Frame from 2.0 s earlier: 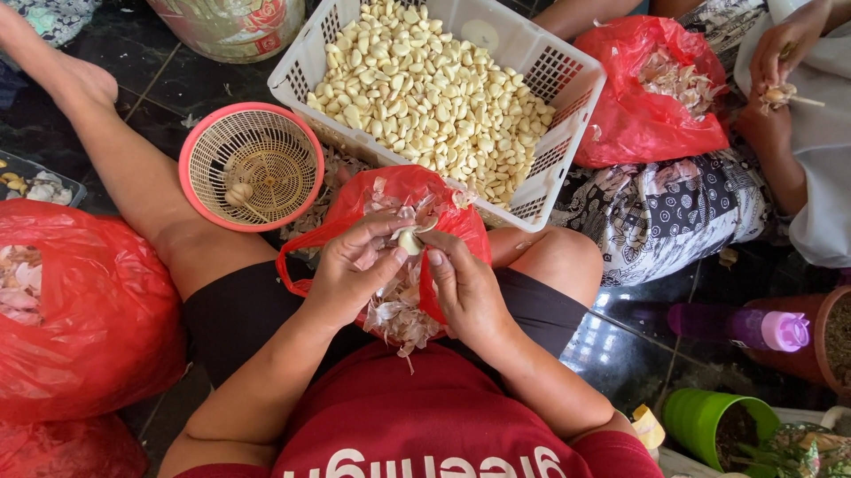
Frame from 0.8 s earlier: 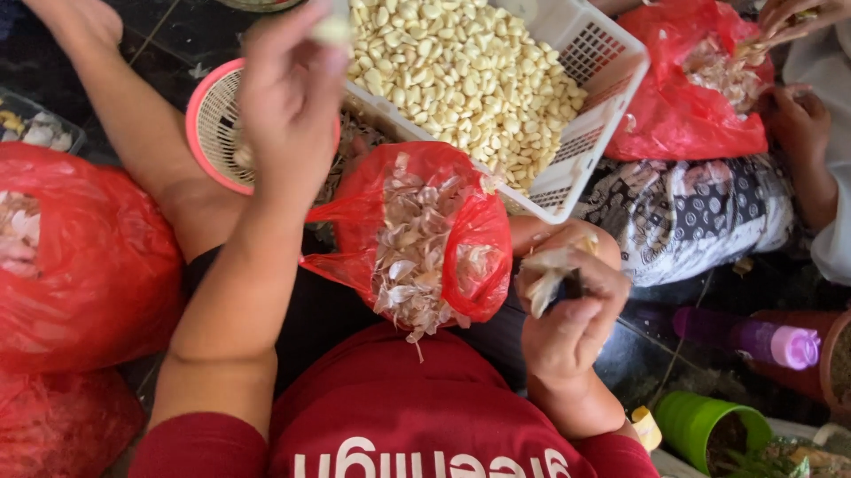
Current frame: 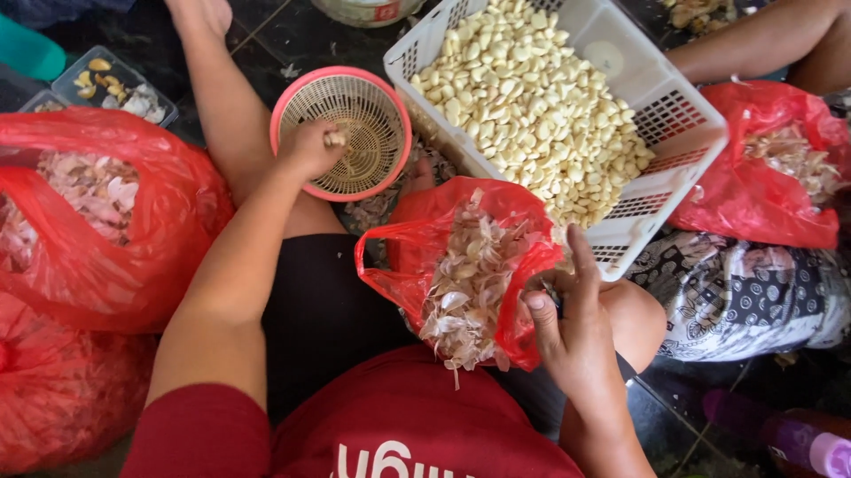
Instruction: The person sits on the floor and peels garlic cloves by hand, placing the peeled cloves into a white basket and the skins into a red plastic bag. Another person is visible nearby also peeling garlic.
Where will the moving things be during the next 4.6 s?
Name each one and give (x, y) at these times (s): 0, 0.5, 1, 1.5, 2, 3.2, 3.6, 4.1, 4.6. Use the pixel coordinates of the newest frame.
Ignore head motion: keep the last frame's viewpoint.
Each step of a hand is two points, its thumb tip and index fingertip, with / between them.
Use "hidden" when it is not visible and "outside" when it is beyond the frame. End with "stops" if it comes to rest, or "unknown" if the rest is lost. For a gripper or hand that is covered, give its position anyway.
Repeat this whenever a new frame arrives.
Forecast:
garlic bulb with stalk: (334, 138) (466, 277) (491, 303) (479, 313) (441, 314) (377, 186) (419, 243) (385, 199) hidden
blue utility knife: (553, 300) (490, 299) (508, 313) (524, 326) (512, 297) (517, 264) (483, 274) (508, 301) (551, 288)
left hand: (348, 144)/(336, 144) (438, 273)/(464, 224) (467, 266)/(494, 245) (447, 252)/(475, 238) (427, 256)/(457, 271) (368, 141)/(396, 142) (421, 180)/(459, 192) (370, 135)/(411, 138) (406, 169)/(402, 150)
right hand: (531, 297)/(578, 232) (436, 297)/(471, 235) (481, 295)/(471, 274) (532, 266)/(519, 265) (455, 296)/(469, 258) (461, 269)/(488, 244) (443, 267)/(448, 216) (462, 291)/(463, 269) (518, 255)/(524, 253)

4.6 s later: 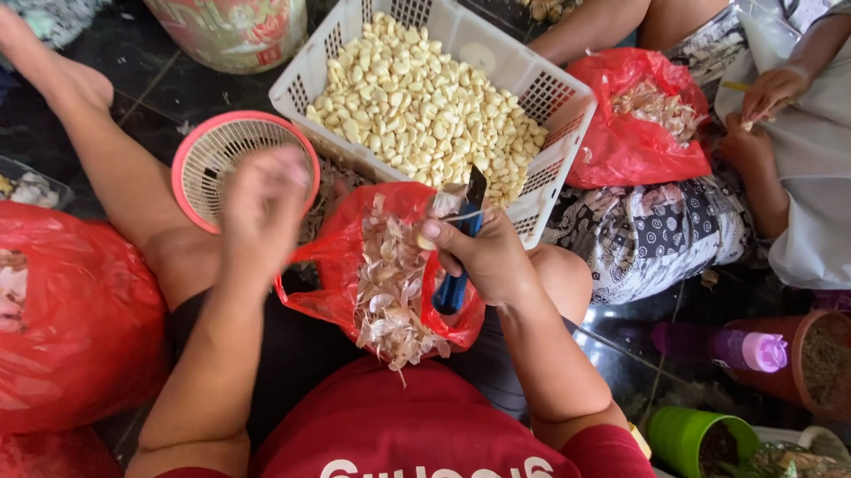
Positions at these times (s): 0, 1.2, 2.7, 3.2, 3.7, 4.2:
small garlic clove: (428, 239) (392, 255) (390, 251) (401, 260) (407, 265) (421, 266)
blue utility knife: (461, 248) hidden hidden (438, 268) (441, 284) (459, 292)
left hand: (303, 174)/(296, 158) (395, 263)/(383, 260) (387, 252)/(383, 237) (401, 265)/(397, 251) (397, 258)/(403, 239) (362, 240)/(373, 228)
right hand: (425, 227)/(431, 224) (428, 255)/(407, 234) (438, 270)/(406, 251) (404, 268)/(404, 259) (415, 257)/(412, 260) (435, 252)/(430, 267)

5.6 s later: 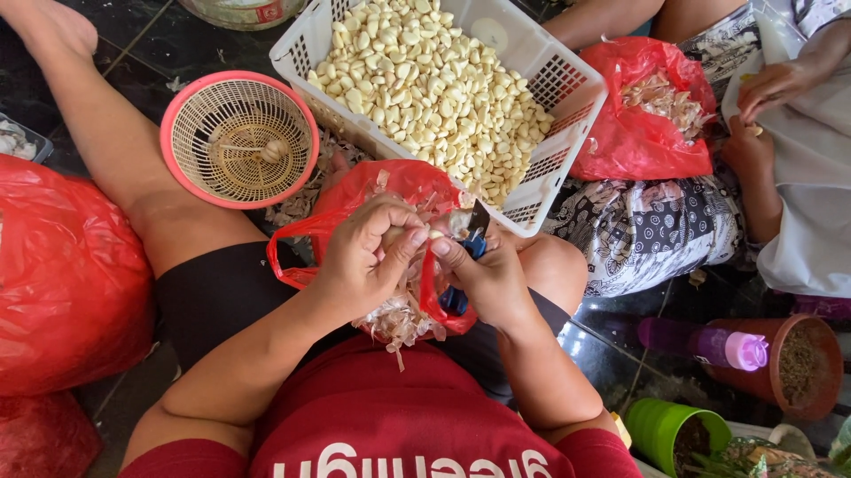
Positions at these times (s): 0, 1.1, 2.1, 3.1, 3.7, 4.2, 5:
small garlic clove: (433, 235) (370, 224) (384, 250) (392, 256) (386, 253) (387, 251) (385, 241)
left hand: (421, 231)/(422, 231) (368, 241)/(373, 201) (375, 245)/(385, 234) (379, 252)/(394, 240) (387, 271)/(388, 223) (391, 273)/(386, 232) (404, 260)/(391, 217)
right hand: (433, 238)/(437, 236) (462, 273)/(439, 198) (433, 275)/(415, 256) (425, 256)/(400, 229) (444, 263)/(433, 250) (422, 278)/(406, 250) (416, 262)/(403, 238)

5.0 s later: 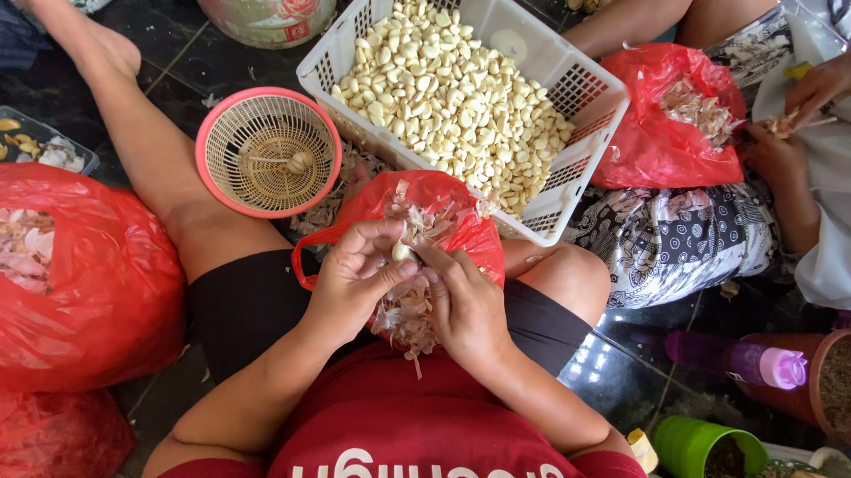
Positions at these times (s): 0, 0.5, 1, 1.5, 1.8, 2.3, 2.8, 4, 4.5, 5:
garlic bulb with stalk: (300, 162) (300, 162) (300, 162) (300, 162) (300, 162) (305, 161) (308, 161) (428, 252) (418, 247) (396, 248)
blue utility knife: hidden hidden hidden hidden hidden hidden (481, 269) (456, 269) (457, 281) (482, 278)
left hand: (418, 270)/(406, 228) (407, 271)/(400, 243) (413, 278)/(408, 254) (407, 257)/(406, 225) (400, 270)/(395, 211) (358, 64)/(338, 18) (315, 162)/(311, 173) (425, 272)/(436, 230) (378, 205)/(417, 216) (384, 211)/(408, 235)
right hand: (430, 272)/(418, 248) (454, 263)/(435, 253) (435, 268)/(408, 260) (438, 263)/(422, 242) (499, 238)/(482, 221) (508, 254)/(489, 232) (450, 269)/(463, 262) (443, 261)/(443, 241) (437, 276)/(430, 238) (474, 259)/(451, 236)

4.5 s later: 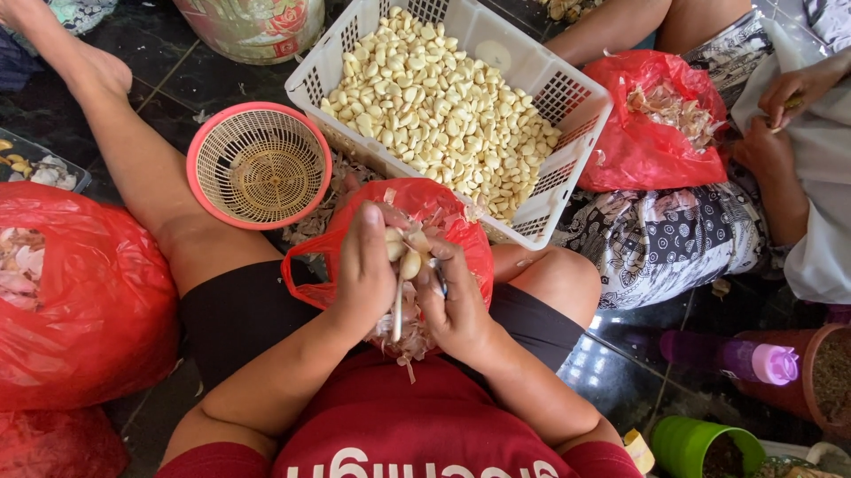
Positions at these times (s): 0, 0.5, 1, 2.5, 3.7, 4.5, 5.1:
garlic bulb with stalk: (403, 251) (383, 252) hidden (380, 237) (392, 259) stops
blue utility knife: (440, 281) (466, 278) (479, 269) (464, 245) hidden hidden hidden
left hand: (362, 210)/(401, 220) (368, 216)/(393, 238) (385, 222)/(392, 190) (396, 246)/(400, 223) (416, 255)/(399, 242) (422, 274)/(428, 243) (413, 273)/(403, 232)
right hand: (421, 278)/(413, 240) (458, 260)/(434, 239) (468, 257)/(444, 226) (421, 238)/(441, 227) (425, 252)/(417, 227) (430, 248)/(420, 245) (473, 258)/(453, 220)

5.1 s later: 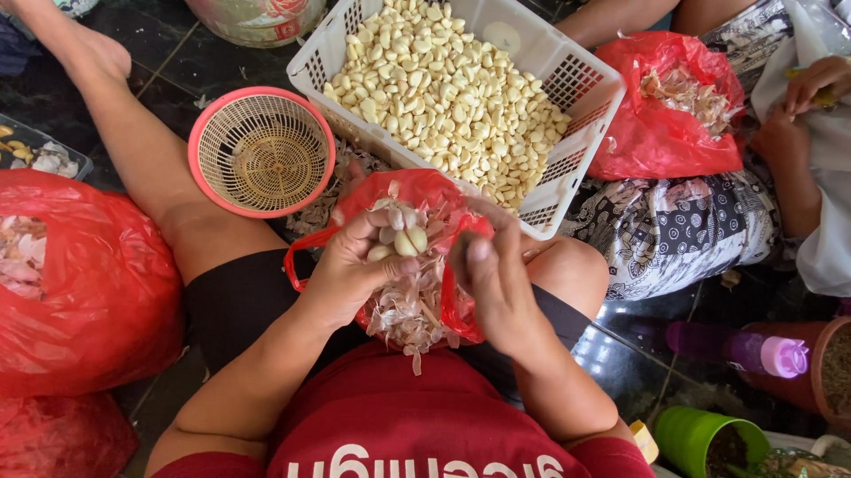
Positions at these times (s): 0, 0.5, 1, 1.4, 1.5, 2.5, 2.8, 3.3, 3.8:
garlic bulb with stalk: (399, 242) (404, 249) (407, 239) (414, 241) (415, 241) (453, 249) (439, 250) (431, 244) (421, 251)
left hand: (420, 263)/(411, 220) (425, 273)/(416, 237) (416, 259)/(409, 203) (427, 258)/(423, 239) (424, 257)/(424, 240) (426, 238)/(444, 215) (436, 247)/(439, 227) (441, 259)/(439, 226) (441, 253)/(435, 240)
right hand: (483, 248)/(463, 208) (438, 260)/(423, 221) (441, 252)/(425, 220) (444, 244)/(430, 208) (449, 243)/(433, 208) (472, 270)/(454, 227) (461, 287)/(455, 221) (470, 262)/(449, 232) (467, 263)/(445, 241)

